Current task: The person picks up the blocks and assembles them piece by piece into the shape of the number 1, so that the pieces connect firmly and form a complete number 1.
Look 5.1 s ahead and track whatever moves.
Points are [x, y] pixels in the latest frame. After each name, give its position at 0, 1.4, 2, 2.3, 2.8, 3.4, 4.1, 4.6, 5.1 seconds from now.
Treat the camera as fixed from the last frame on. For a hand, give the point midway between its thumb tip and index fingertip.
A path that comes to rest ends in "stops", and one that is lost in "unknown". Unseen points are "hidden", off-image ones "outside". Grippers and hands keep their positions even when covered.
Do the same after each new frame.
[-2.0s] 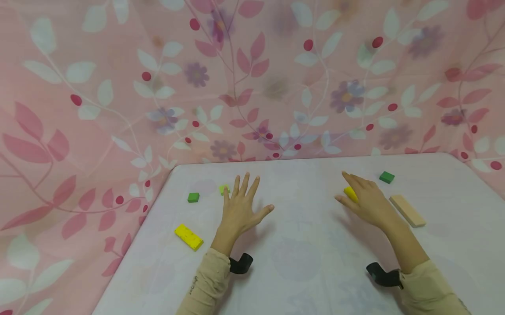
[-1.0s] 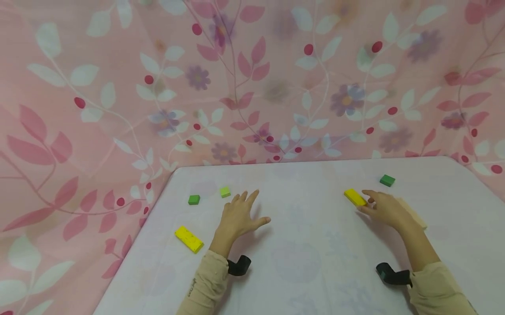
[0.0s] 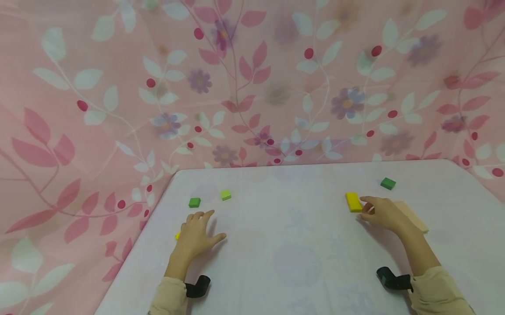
long yellow block: [178, 236] [191, 242] [209, 238] [220, 235] [239, 232] [256, 236] [270, 241] [273, 240] [275, 241]
left hand: [217, 224] [178, 244] [197, 246] [208, 242] [226, 238] [244, 240] [259, 243] [262, 243] [264, 243]

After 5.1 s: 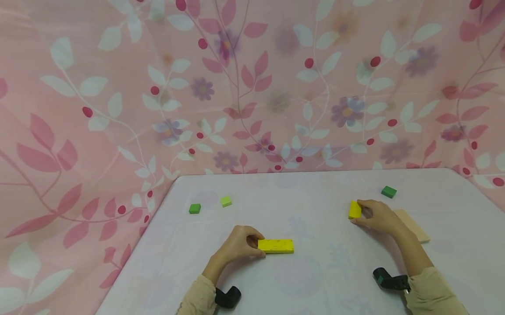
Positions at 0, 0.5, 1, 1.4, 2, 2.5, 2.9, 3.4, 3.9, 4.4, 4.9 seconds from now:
long yellow block: [276, 246] [278, 246] [281, 246] [287, 247] [292, 248] [297, 250] [299, 252] stops
left hand: [264, 250] [266, 250] [270, 249] [274, 250] [280, 251] [284, 253] [286, 255] stops

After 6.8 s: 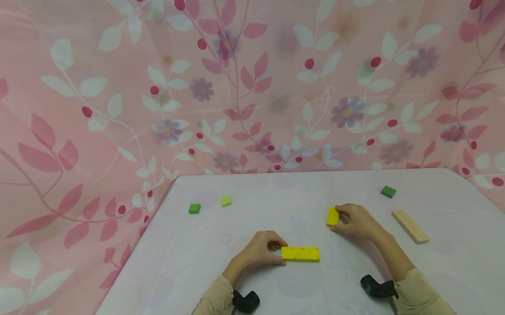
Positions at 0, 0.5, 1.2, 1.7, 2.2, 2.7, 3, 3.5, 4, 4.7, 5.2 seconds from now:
short yellow block: [333, 217] [329, 219] [324, 220] [320, 221] [317, 223] [314, 224] [313, 225] [309, 227] [306, 231] [304, 232] [302, 233]

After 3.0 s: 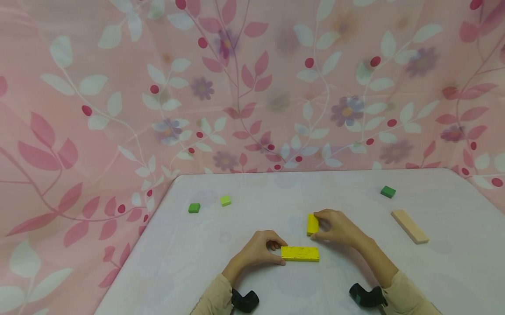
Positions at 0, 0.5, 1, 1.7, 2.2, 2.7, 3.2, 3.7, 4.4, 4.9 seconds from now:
short yellow block: [312, 225] [309, 227] [306, 230] [304, 231] [301, 232] [300, 233] [299, 234] [299, 235] [298, 236] hidden
right hand: [312, 228] [307, 230] [304, 232] [302, 234] stops

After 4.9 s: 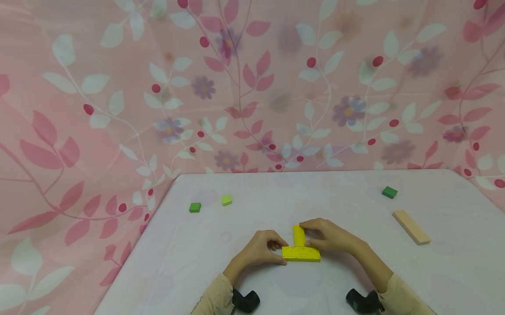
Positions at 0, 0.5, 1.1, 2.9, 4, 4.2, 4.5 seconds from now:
long plain wooden block: [412, 227] [412, 227] [412, 227] [412, 227] [397, 226] stops

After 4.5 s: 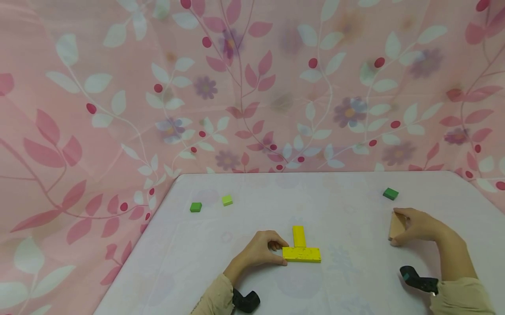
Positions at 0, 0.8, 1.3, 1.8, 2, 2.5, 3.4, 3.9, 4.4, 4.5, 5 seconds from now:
long plain wooden block: [397, 227] [393, 224] [390, 222] [388, 219] [388, 219] [382, 216] [363, 212] [354, 211] [350, 211] stops
right hand: [395, 226] [393, 222] [392, 223] [391, 221] [390, 219] [384, 218] [363, 214] [355, 212] [350, 213] stops

